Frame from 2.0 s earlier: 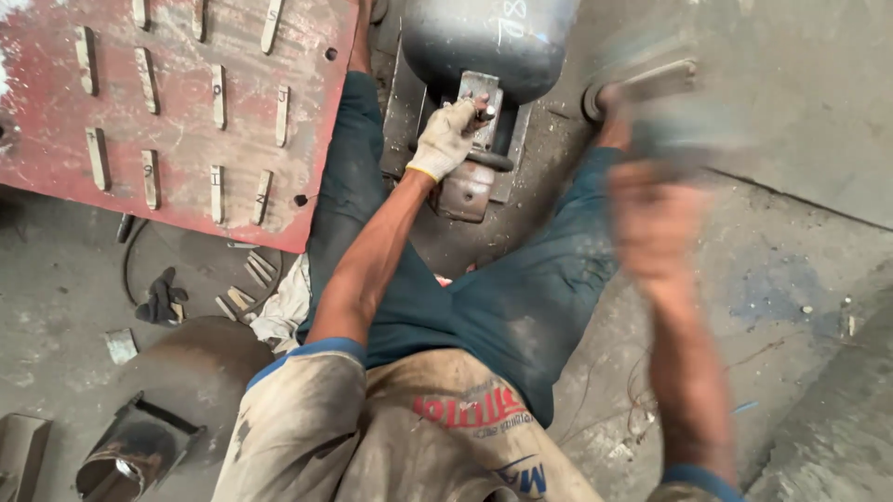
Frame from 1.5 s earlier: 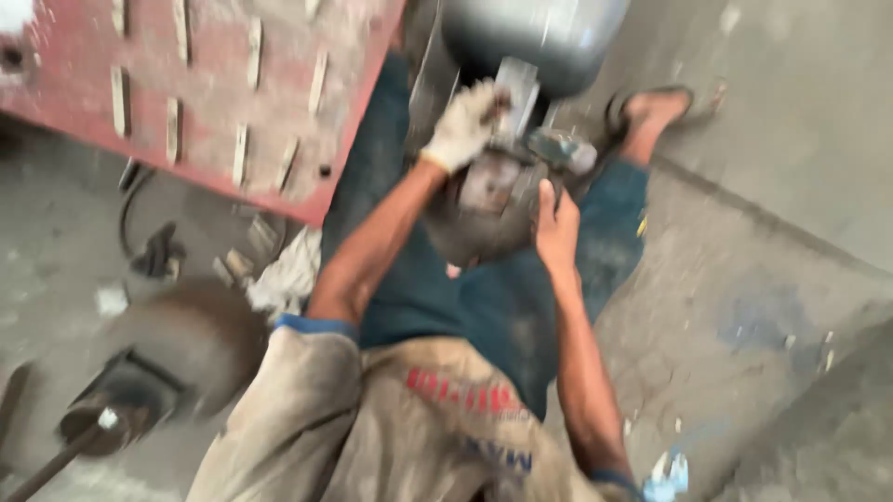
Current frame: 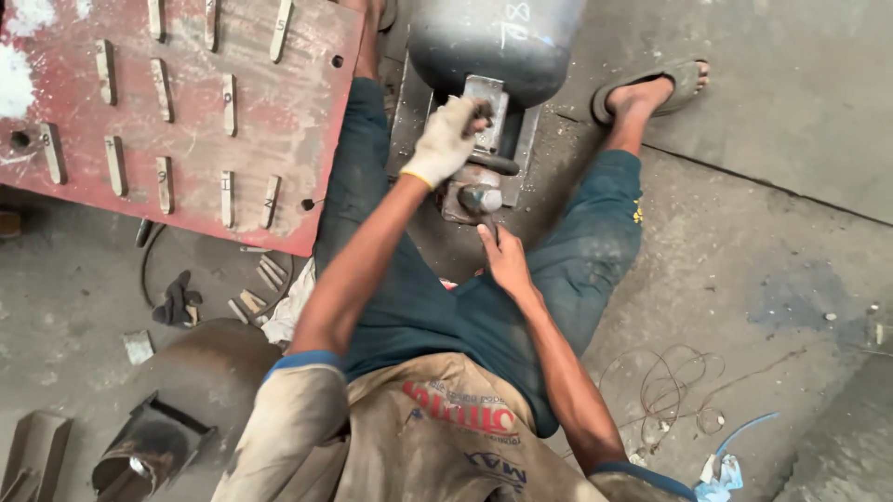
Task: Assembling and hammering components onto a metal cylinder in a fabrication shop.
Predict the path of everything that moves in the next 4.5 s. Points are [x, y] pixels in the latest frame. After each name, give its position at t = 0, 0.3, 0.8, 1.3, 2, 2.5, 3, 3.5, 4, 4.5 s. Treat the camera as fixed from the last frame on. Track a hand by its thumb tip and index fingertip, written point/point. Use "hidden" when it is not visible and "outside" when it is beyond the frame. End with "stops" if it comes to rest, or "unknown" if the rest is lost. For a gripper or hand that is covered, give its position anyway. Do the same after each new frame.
hammer: [483, 204] [575, 152] [539, 141] [461, 192] [478, 245] stops
steel gas cylinder with rusty band: [491, 39] [491, 39] [491, 39] [491, 39] outside outside outside outside outside outside
steel number punch 3: [483, 114] [489, 124] [484, 120] [308, 106] [312, 147] stops
left hand: [473, 127]/[482, 109] [486, 131]/[492, 116] [476, 125]/[484, 107] [307, 132]/[297, 101] [435, 122]/[426, 99] outside outside unknown
right hand: [481, 227]/[485, 238] [558, 182]/[561, 194] [525, 171]/[526, 163] [475, 212]/[492, 196] [504, 165]/[513, 152] outside outside unknown

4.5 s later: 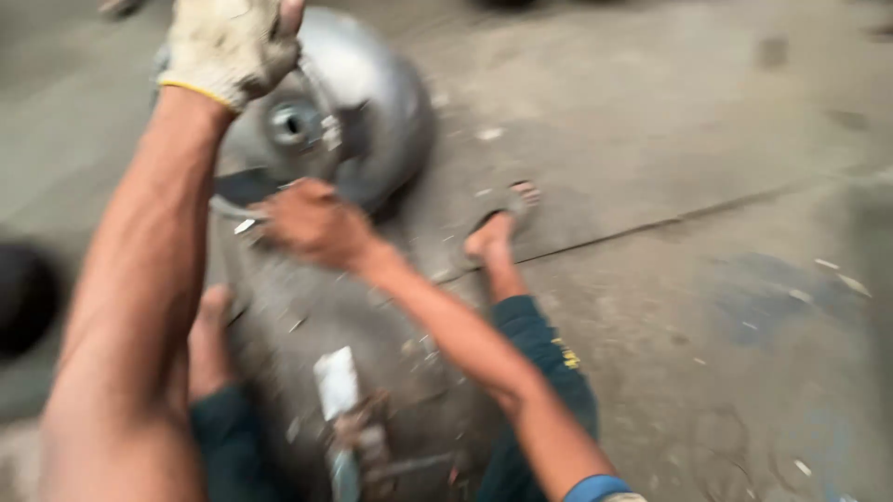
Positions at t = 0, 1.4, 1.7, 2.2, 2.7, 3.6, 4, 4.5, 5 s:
hammer: [356, 471] [356, 471] [356, 471] [298, 437] [336, 440] [346, 385] [288, 415] [330, 434] [347, 430]
grey gas cylinder marked 284: [328, 125] [284, 222] [276, 234] [242, 287] [260, 299] stops
steel number punch 2: outside outside outside outside outside [335, 306] [314, 311] outside outside
steel number punch 1: outside outside outside outside outside outside outside outside [164, 501]
left hand: [296, 19]/[271, 39] [279, 334]/[287, 334] [277, 345]/[293, 349] [266, 414]/[244, 405] outside [334, 323]/[332, 309] [316, 336]/[301, 323] outside [184, 490]/[182, 469]
right hand: [269, 232]/[264, 207] [379, 323]/[384, 313] [371, 337]/[376, 328] [365, 385]/[382, 351] [376, 419]/[391, 416] [412, 312]/[409, 305] [366, 378]/[379, 372] [385, 405]/[403, 414] [391, 417]/[399, 419]

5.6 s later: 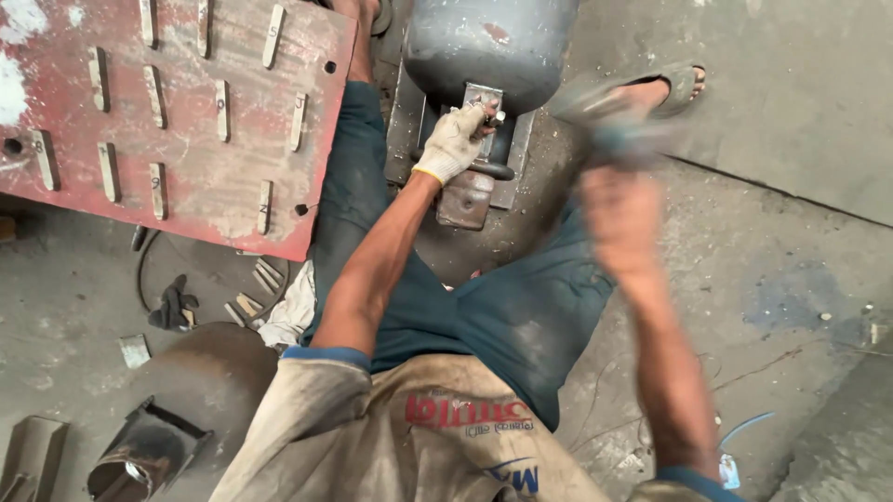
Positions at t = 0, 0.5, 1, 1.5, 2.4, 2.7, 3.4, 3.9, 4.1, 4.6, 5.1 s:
hammer: [624, 139] [529, 159] [465, 211] [472, 211] [499, 192] [609, 110] [513, 101] [478, 183] [470, 189] [491, 169] [517, 68]
grey gas cylinder marked 284: [488, 49] [488, 49] [488, 49] [489, 20] [494, 2] [493, 6] outside outside stops
steel number punch 1: [493, 117] [467, 115] [216, 184] [221, 163] stops
steel number punch 5: [272, 36] [272, 36] [272, 36] [272, 36] [272, 36] [272, 36] [272, 36] [272, 36] outside [483, 64] [479, 63]
left hand: [485, 112]/[499, 109] [475, 148]/[477, 130] [225, 204]/[204, 181] [418, 79]/[425, 84] [404, 89]/[414, 101] [414, 91]/[406, 95] [427, 88]/[406, 84] outside [346, 9]/outside [471, 85]/[482, 63] [468, 88]/[482, 62]
right hand: [612, 181]/[598, 189] [521, 188]/[517, 204] [467, 227]/[470, 228] [474, 224]/[477, 239] [508, 211]/[506, 217] [568, 132]/[559, 131] [502, 115]/[503, 121] [475, 201]/[473, 216] [471, 207]/[472, 218] [489, 190]/[486, 195] [506, 98]/[522, 111]

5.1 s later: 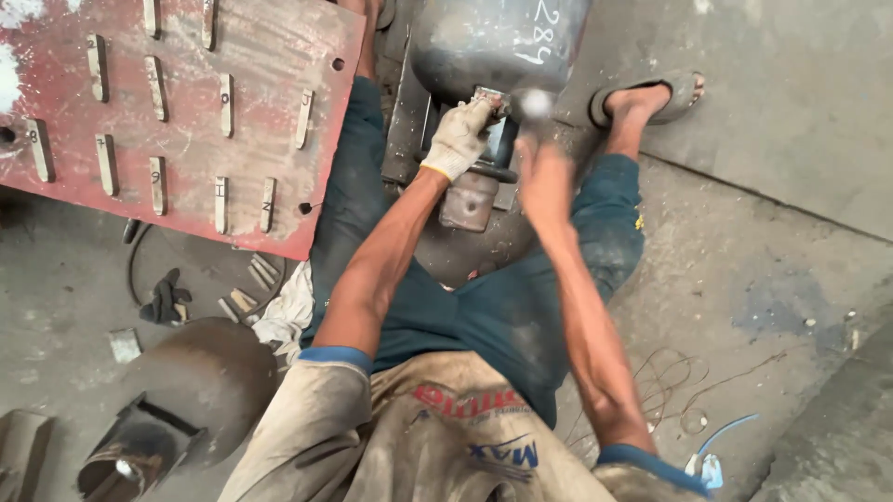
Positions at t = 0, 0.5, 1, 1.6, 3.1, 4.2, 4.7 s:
hammer: [532, 112] [484, 210] [489, 216] [485, 208] [548, 162] [501, 211] [501, 222]
steel number punch 5: [494, 106] [395, 62] [291, 34] stops
steel number punch 6: [208, 24] [208, 24] [218, 9] [475, 93] [485, 127] [256, 33] [220, 16]
steel number punch 4: [151, 18] [151, 18] [151, 18] [151, 18] [151, 18] hidden [175, 3]
left hand: [480, 128]/[496, 104] [397, 80]/[392, 54] [253, 31]/outside [472, 103]/[474, 81] [476, 132]/[492, 111] [271, 50]/[257, 30] [179, 21]/outside
right hand: [521, 146]/[537, 158] [482, 228]/[486, 222] [487, 237]/[488, 251] [484, 231]/[482, 241] [532, 192]/[535, 183] [498, 233]/[496, 239] [497, 242]/[497, 249]

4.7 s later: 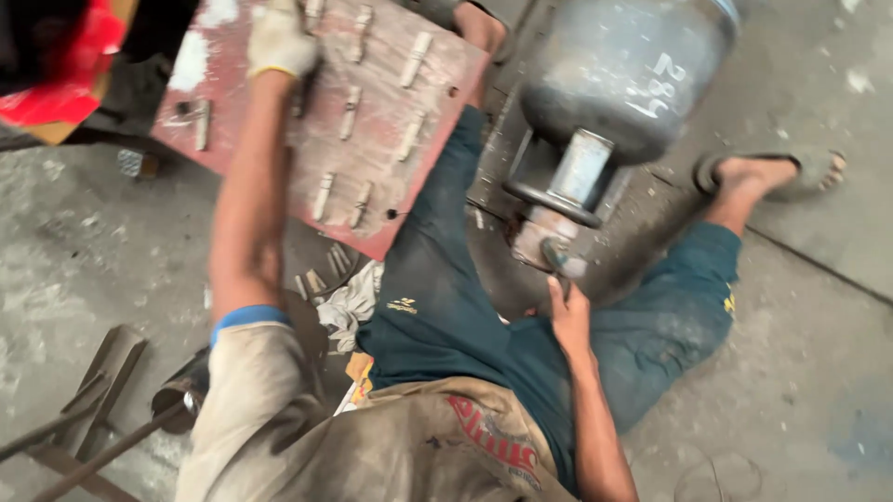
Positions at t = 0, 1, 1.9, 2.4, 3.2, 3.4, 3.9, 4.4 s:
hammer: [561, 261] [585, 233] [531, 233] [543, 250] [534, 247] [539, 245] [594, 213] [619, 179]
steel number punch 4: [307, 17] [580, 160] [457, 78] [293, 28] [278, 21] stops
steel number punch 7: [234, 67] [234, 67] [234, 67] [284, 70] [361, 75] [555, 152] [571, 161] [574, 152]
left hand: [307, 31]/[288, 7] [561, 167]/[581, 151] [463, 93]/[468, 72] [296, 24]/[291, 16] [374, 84]/[377, 65] [536, 148]/[547, 133] [559, 170]/[576, 157] [563, 168]/[580, 150]
right hand: [552, 280]/[552, 287] [576, 260]/[583, 252] [525, 252]/[534, 259] [535, 265]/[543, 269] [531, 266]/[537, 265] [533, 265]/[537, 263] [584, 244]/[587, 251] [593, 205]/[603, 204]

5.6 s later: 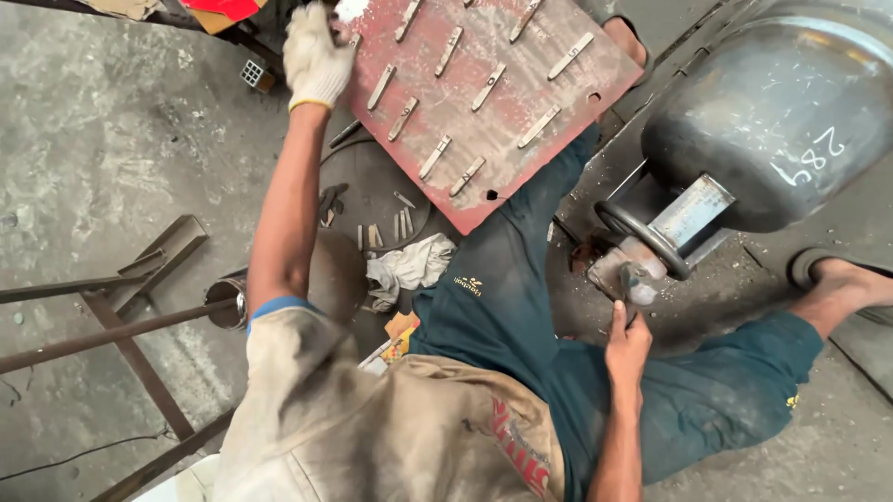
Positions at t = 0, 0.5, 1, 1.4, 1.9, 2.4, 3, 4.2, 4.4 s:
hammer: [633, 287] [614, 285] [616, 283] [620, 285] outside [611, 283] [621, 290] [618, 293] [645, 293]
steel number punch 8: [335, 31] [410, 12] [687, 212] [680, 220] [694, 217] [609, 170] [339, 79] [361, 83] [361, 83]
steel number punch 3: [539, 127] [539, 127] [539, 127] [539, 127] [539, 127] [539, 127] [539, 127] [684, 233] [675, 229]
left hand: [346, 32]/[330, 20] [413, 72]/[422, 52] [654, 213]/[682, 201] [650, 222]/[676, 215] [657, 219]/[684, 214] [589, 181]/[601, 163] [334, 88]/[323, 78] [665, 231]/[688, 222] [665, 230]/[685, 226]
right hand: [618, 303]/[613, 314] [602, 303]/[603, 304] [606, 301]/[605, 306] [609, 301]/[604, 306] [697, 284]/[696, 288] [600, 304]/[600, 311] [608, 308]/[605, 318] [608, 312]/[607, 314] [635, 316]/[635, 318]

